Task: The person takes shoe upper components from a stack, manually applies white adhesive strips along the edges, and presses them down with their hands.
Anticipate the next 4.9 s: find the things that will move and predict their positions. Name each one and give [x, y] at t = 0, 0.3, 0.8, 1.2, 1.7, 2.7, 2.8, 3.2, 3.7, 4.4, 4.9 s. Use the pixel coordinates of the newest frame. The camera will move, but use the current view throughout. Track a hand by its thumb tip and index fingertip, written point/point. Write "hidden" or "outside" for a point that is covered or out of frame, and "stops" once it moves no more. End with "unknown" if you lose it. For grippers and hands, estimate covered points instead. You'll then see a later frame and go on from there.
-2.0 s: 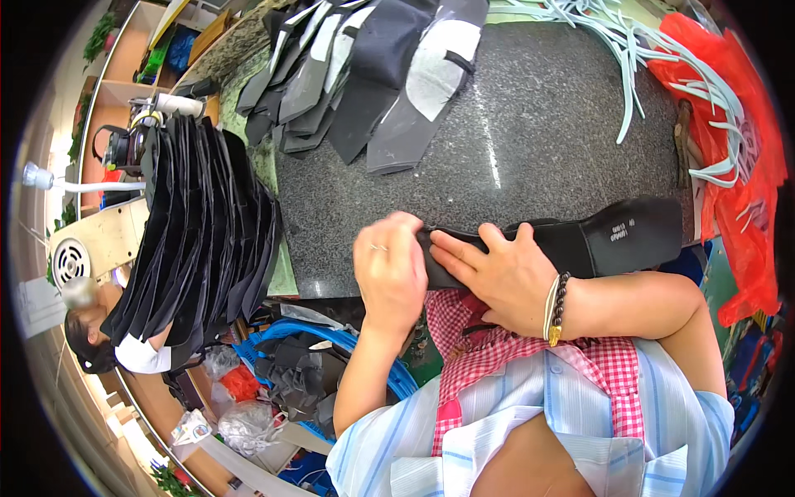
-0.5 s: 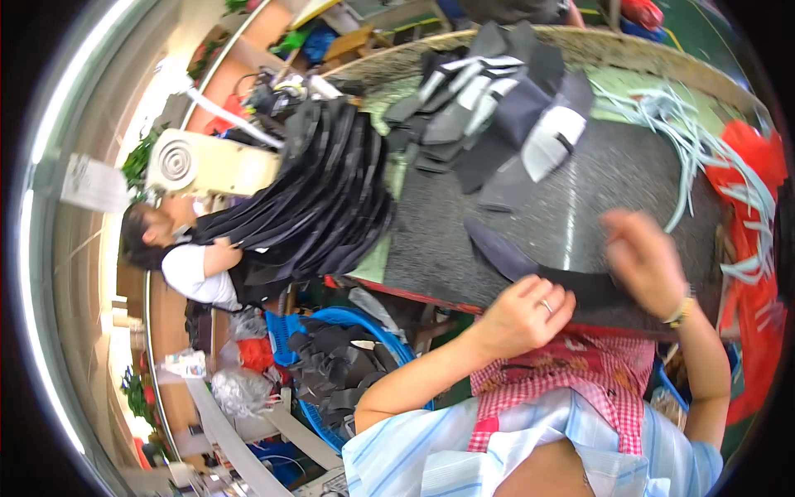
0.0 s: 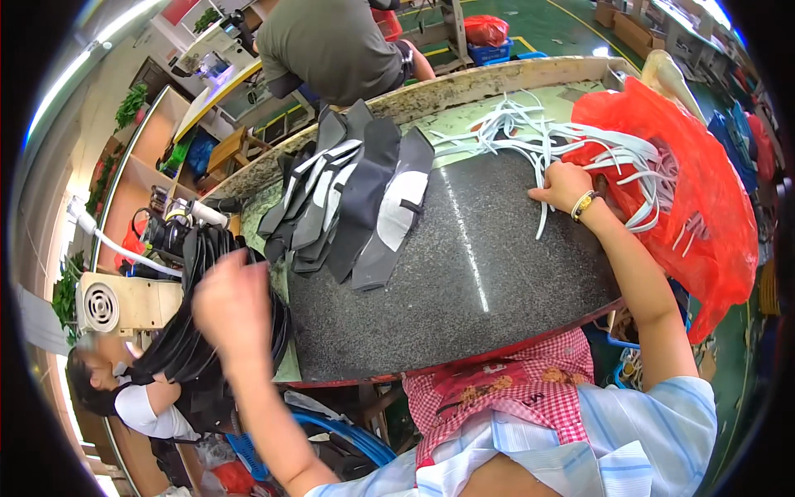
black and grey shoe upper: [383, 201] [378, 201] [445, 280] [462, 307] [466, 314] [472, 308] [473, 304] [484, 306] [471, 318] [473, 319] [468, 325]
white adhesive strip: [547, 189] [559, 177] [517, 263] [510, 316] [481, 323] [479, 319] [481, 320] [481, 318] [451, 331] [417, 332] [445, 328]
left hand: [273, 278]/[253, 260] [410, 228]/[395, 199] [459, 325]/[459, 307] [453, 346]/[447, 333] [431, 342]/[426, 338] [495, 351]/[491, 308] [503, 347]/[493, 310] [500, 302]/[492, 261] [514, 319]/[515, 299] [475, 364]/[465, 329] [446, 368]/[433, 332]
right hand: [532, 194]/[555, 190] [571, 160]/[559, 162] [537, 224]/[514, 246] [499, 310]/[489, 318] [491, 317]/[496, 306] [529, 287]/[541, 265] [529, 287]/[542, 261] [553, 312]/[537, 284] [547, 271]/[531, 241] [534, 334]/[506, 309] [464, 331]/[448, 311]

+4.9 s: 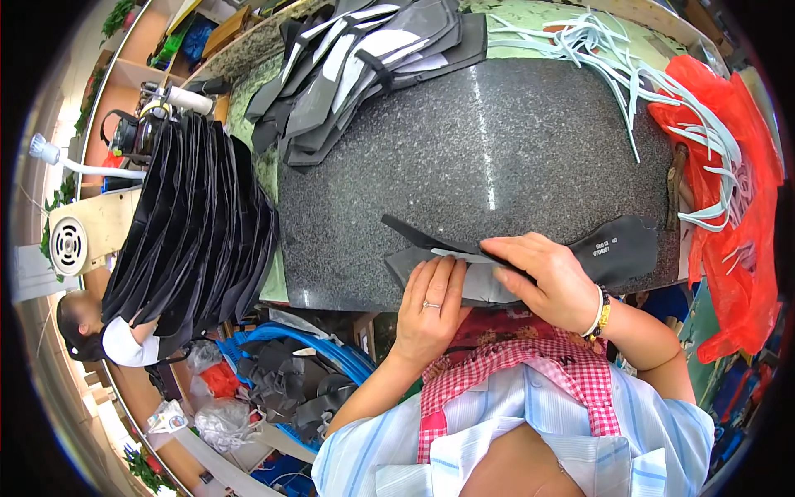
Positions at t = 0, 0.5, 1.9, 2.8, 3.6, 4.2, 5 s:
black and grey shoe upper: [370, 62] [370, 62] [370, 62] [359, 51] [481, 216] [520, 241] [516, 254]
white adhesive strip: [631, 108] [631, 108] [631, 108] [614, 104] [644, 146] [685, 295] [523, 260]
left hand: [465, 306]/[461, 263] [420, 241]/[407, 249] [504, 310]/[512, 289] [367, 86]/[340, 39] [471, 269]/[482, 245] [539, 309]/[549, 275] [459, 272]/[452, 265]
right hand: [504, 275]/[490, 244] [496, 309]/[481, 279] [561, 325]/[540, 291] [617, 102]/[616, 111] [662, 125]/[649, 123] [719, 268]/[682, 288] [540, 260]/[549, 251]

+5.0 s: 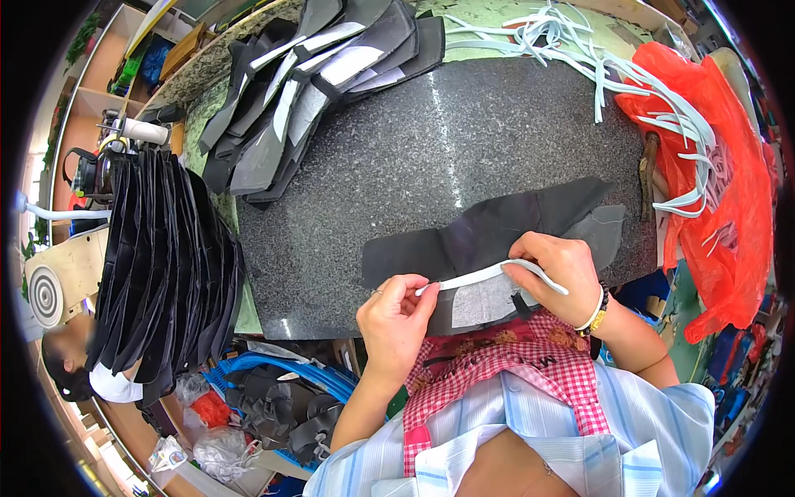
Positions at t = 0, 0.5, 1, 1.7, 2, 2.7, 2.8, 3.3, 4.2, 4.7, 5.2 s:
black and grey shoe upper: [487, 261] [486, 259] [489, 254] [493, 271] [489, 274] [489, 266] [493, 272] [485, 281] stops
white adhesive strip: [494, 270] [500, 266] [502, 265] [472, 279] [463, 280] [447, 267] [436, 267] hidden hidden hidden hidden
left hand: [430, 289]/[422, 283] [523, 320]/[512, 270] [517, 301]/[519, 263] [537, 277]/[550, 246] [535, 277]/[546, 247] [461, 313]/[471, 279] [453, 311]/[460, 280] [439, 315]/[424, 274] [446, 322]/[420, 270] [390, 260]/[382, 265] [404, 288]/[396, 264]
right hand: [512, 268]/[520, 258] [565, 243]/[565, 232] [563, 239]/[579, 206] [601, 235]/[586, 207] [601, 248]/[577, 222] [532, 298]/[507, 265] [526, 295]/[499, 267] [475, 297]/[452, 273] [466, 309]/[442, 280] [458, 330]/[438, 289] [476, 324]/[443, 283]

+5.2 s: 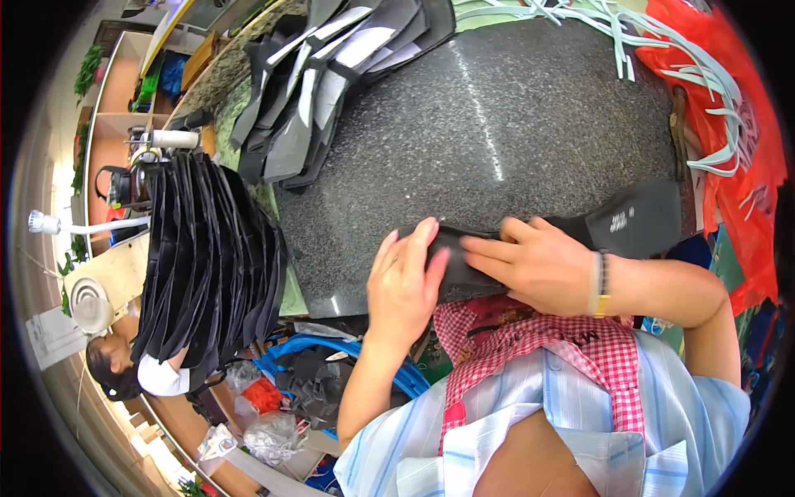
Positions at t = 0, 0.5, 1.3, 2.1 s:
black and grey shoe upper: [528, 248] [532, 243] [532, 240] [173, 269]
left hand: [445, 258]/[436, 234] [519, 296]/[533, 263] [535, 279]/[531, 264] [161, 230]/[157, 238]
right hand: [518, 292]/[484, 251] [576, 288]/[550, 267] [579, 276]/[555, 259] [605, 232]/[593, 221]

